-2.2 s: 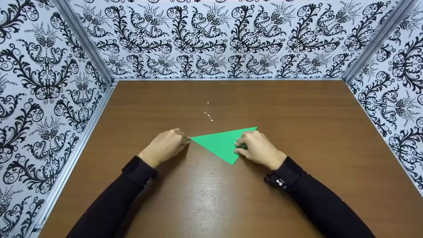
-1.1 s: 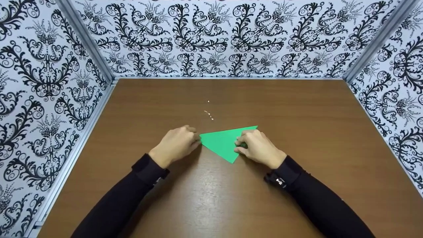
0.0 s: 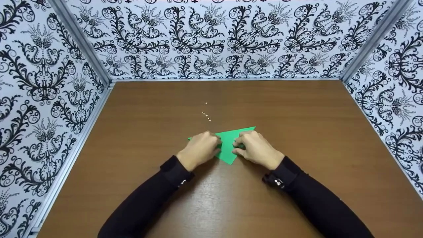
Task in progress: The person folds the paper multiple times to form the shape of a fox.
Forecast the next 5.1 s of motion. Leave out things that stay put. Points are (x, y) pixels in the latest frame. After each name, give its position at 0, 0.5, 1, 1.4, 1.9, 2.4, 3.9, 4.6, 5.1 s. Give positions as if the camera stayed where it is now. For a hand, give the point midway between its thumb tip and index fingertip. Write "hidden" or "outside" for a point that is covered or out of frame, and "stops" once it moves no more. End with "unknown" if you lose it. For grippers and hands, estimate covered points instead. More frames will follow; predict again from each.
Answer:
green folded paper: (225, 143) (225, 143) (225, 143) (225, 143) (225, 143) (225, 143) (222, 131) (223, 131) (226, 134)
left hand: (220, 152) (219, 151) (218, 151) (219, 151) (219, 152) (218, 152) (219, 125) (222, 128) (227, 132)
right hand: (235, 152) (235, 148) (243, 132) (242, 135) (243, 132) (242, 135) (240, 126) (235, 124) (231, 130)

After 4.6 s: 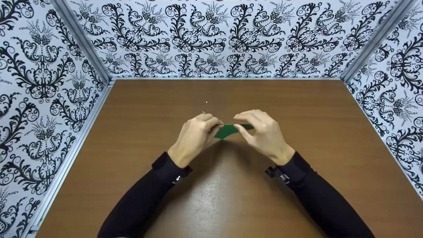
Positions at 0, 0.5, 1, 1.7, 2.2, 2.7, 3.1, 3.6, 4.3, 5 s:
green folded paper: (224, 130) (227, 134) (226, 132) (224, 129) (224, 129) (220, 125) (220, 124) (223, 129) (227, 135) (230, 139)
left hand: (223, 128) (228, 131) (227, 130) (222, 126) (223, 126) (218, 123) (217, 123) (222, 127) (227, 132) (231, 134)
right hand: (237, 124) (233, 130) (238, 129) (255, 123) (258, 125) (269, 121) (271, 118) (252, 120) (235, 133) (236, 134)

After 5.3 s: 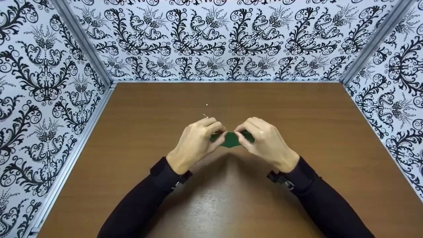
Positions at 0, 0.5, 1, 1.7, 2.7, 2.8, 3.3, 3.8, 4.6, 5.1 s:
green folded paper: (231, 138) (233, 132) (237, 128) (245, 123) (244, 126) (244, 128) (234, 143) (232, 152) (234, 151) (234, 147)
left hand: (226, 135) (216, 128) (212, 125) (206, 121) (210, 122) (212, 123) (219, 131) (223, 142) (223, 157) (222, 152)
right hand: (238, 135) (245, 129) (252, 126) (259, 121) (258, 122) (256, 123) (242, 134) (237, 142) stops

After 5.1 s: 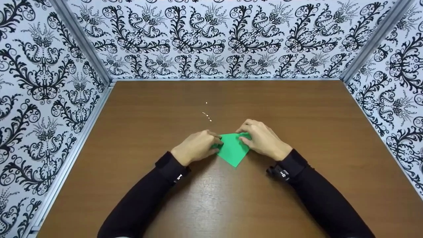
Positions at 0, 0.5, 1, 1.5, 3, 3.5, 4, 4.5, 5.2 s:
green folded paper: (233, 145) (231, 141) (232, 138) (231, 138) (229, 135) stops
left hand: (222, 150) (221, 142) (222, 140) (221, 140) (221, 140) (220, 139) (219, 137) stops
right hand: (239, 138) (237, 144) (234, 158) (233, 159) (234, 146) (234, 138) (232, 133) stops

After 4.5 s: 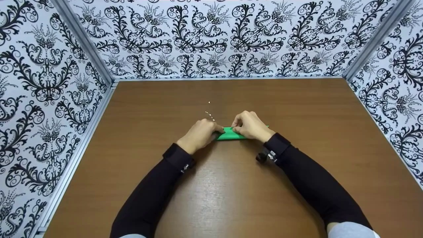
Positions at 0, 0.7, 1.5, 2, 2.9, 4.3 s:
left hand: (223, 134) (223, 134) (223, 134) (223, 135) (226, 135) (233, 139)

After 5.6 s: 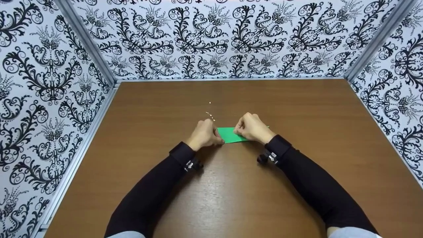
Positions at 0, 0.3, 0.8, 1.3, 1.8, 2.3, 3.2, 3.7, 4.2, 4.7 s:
right hand: (237, 133) (237, 133) (237, 133) (237, 133) (237, 133) (237, 133) (235, 143) (237, 143) (244, 143) (253, 142)

